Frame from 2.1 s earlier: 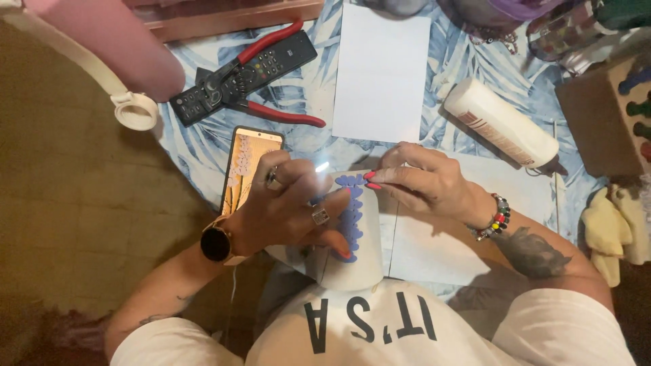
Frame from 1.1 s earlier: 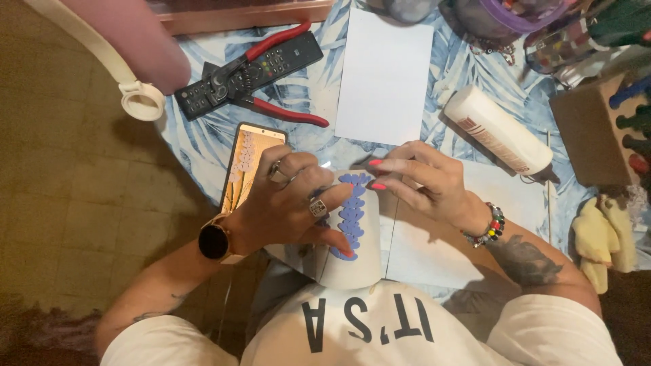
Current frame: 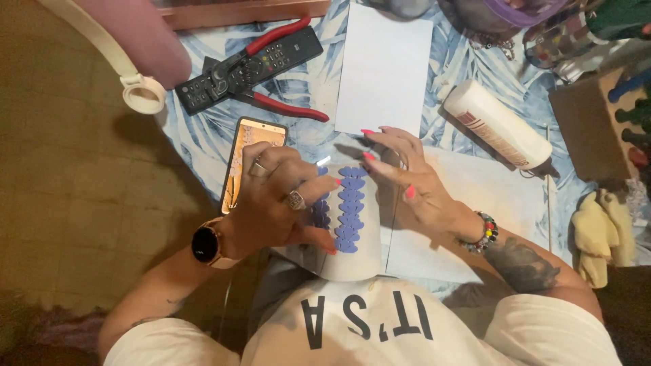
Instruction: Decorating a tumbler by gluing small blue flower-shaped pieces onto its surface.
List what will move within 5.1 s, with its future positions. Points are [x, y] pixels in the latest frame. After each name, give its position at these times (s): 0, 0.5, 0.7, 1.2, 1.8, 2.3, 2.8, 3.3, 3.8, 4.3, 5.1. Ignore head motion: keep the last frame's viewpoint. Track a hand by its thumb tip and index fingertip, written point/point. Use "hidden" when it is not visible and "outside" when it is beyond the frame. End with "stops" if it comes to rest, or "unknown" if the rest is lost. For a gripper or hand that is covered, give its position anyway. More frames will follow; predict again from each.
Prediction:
grey tumbler with blue flowers: [349, 221] [347, 221] [347, 221] [347, 221] [347, 221] [347, 221] [347, 221] [347, 221] [350, 217] [400, 220] [414, 192]
left hand: [337, 254]/[332, 184] [321, 218]/[306, 223] [428, 302]/[361, 281] outside/[323, 309] [307, 348]/[298, 255] outside [304, 277]/[303, 283] outside/[258, 255] outside/[251, 288] [370, 343]/[339, 259] [421, 305]/[372, 231]
right hand: [413, 195]/[365, 161] [460, 212]/[453, 213] [487, 285]/[479, 296] [474, 272]/[442, 258] [453, 265]/[445, 208] outside/[518, 295] [479, 235]/[453, 206] [355, 300]/[392, 209] [342, 282]/[366, 237] [402, 290]/[389, 240] [405, 278]/[415, 219]

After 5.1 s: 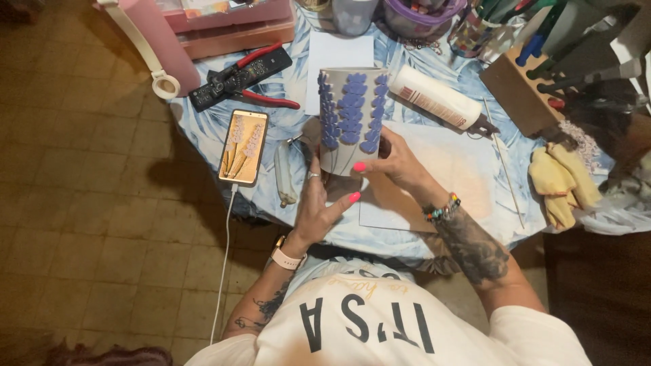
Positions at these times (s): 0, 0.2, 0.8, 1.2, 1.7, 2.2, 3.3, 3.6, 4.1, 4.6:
grey tumbler with blue flowers: [352, 122] [345, 121] [349, 138] [343, 152] [342, 162] [340, 168] [329, 156] stops
left hand: [363, 197]/[320, 148] [354, 199]/[338, 152] [360, 194]/[345, 153] [366, 203]/[343, 161] [349, 206]/[329, 181] [344, 215]/[323, 191] [348, 215]/[319, 187] [344, 215]/[321, 188] [344, 210]/[319, 183] [343, 217]/[329, 195]
right hand: [345, 173]/[349, 132] [342, 165]/[358, 128] [348, 183]/[359, 136] [338, 200]/[347, 154] [360, 201]/[354, 156] [488, 154]/[467, 137] [328, 107]/[335, 87] [330, 104]/[335, 87] [330, 111]/[335, 89] [332, 108]/[334, 95]

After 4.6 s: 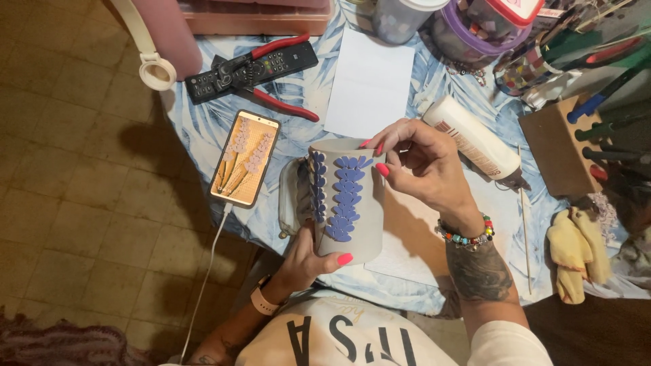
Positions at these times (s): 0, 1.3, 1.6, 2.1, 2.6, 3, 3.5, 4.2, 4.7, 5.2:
left hand: [347, 262]/[337, 237] [347, 252]/[350, 250] [347, 254]/[348, 250] [352, 259]/[343, 242] [358, 260]/[350, 244] [359, 261]/[349, 241] [346, 261]/[323, 221] [345, 261]/[323, 220] [348, 263]/[326, 223] [362, 263]/[330, 226]
right hand: [375, 167]/[380, 152] [370, 169]/[378, 158] [368, 169]/[378, 158] [369, 174]/[384, 144] [368, 174]/[382, 140] [372, 175]/[384, 139] [377, 170]/[382, 139] [366, 164]/[382, 140] [390, 157]/[388, 136] [400, 159]/[382, 162]

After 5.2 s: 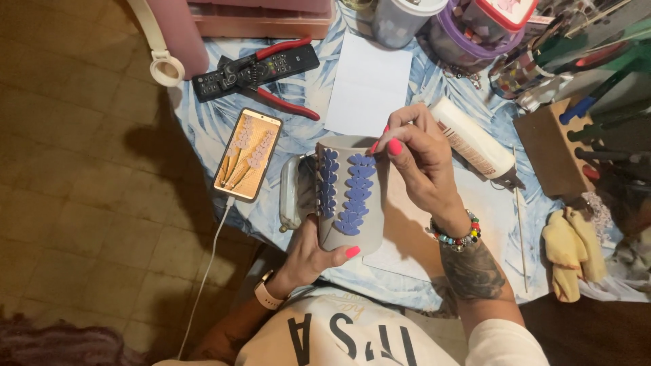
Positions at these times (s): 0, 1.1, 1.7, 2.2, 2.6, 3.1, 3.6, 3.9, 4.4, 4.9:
right hand: [393, 144]/[376, 148] [385, 144]/[372, 151] [399, 140]/[378, 143] [381, 232]/[355, 177] [377, 230]/[356, 170] [461, 193]/[410, 137] [464, 188]/[428, 145] [382, 232]/[369, 179] [369, 230]/[358, 168] [362, 227]/[358, 165]

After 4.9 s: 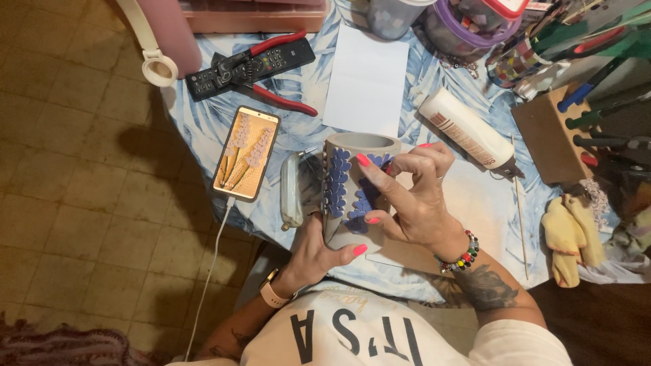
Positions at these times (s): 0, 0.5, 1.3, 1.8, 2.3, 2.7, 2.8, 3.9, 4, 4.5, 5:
long wooden skewer: [519, 208] [519, 208] [521, 213] [616, 272] [552, 234] [467, 266] [469, 262] [495, 256] [490, 258] [475, 255] [475, 255]
right hand: [367, 223]/[361, 161] [414, 190]/[408, 179] [529, 237]/[540, 244] [594, 268]/[584, 269] [505, 222]/[420, 217] [416, 194]/[407, 179] [418, 194]/[404, 180] [413, 186]/[410, 176] [408, 184]/[406, 176] [401, 180]/[398, 174] [399, 179]/[396, 174]

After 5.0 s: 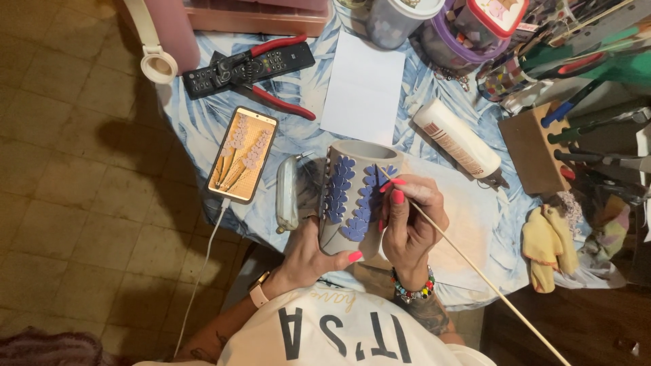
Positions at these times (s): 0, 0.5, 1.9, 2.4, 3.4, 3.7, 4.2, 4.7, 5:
long wooden skewer: [475, 267] [475, 269] [456, 280] [459, 277] [457, 276] [468, 279] [460, 280] stops
right hand: [401, 191]/[398, 185] [407, 194]/[403, 189] [390, 206]/[390, 198] [393, 202]/[394, 194] [393, 195]/[392, 190] [397, 208]/[396, 201] [392, 206]/[393, 201] stops

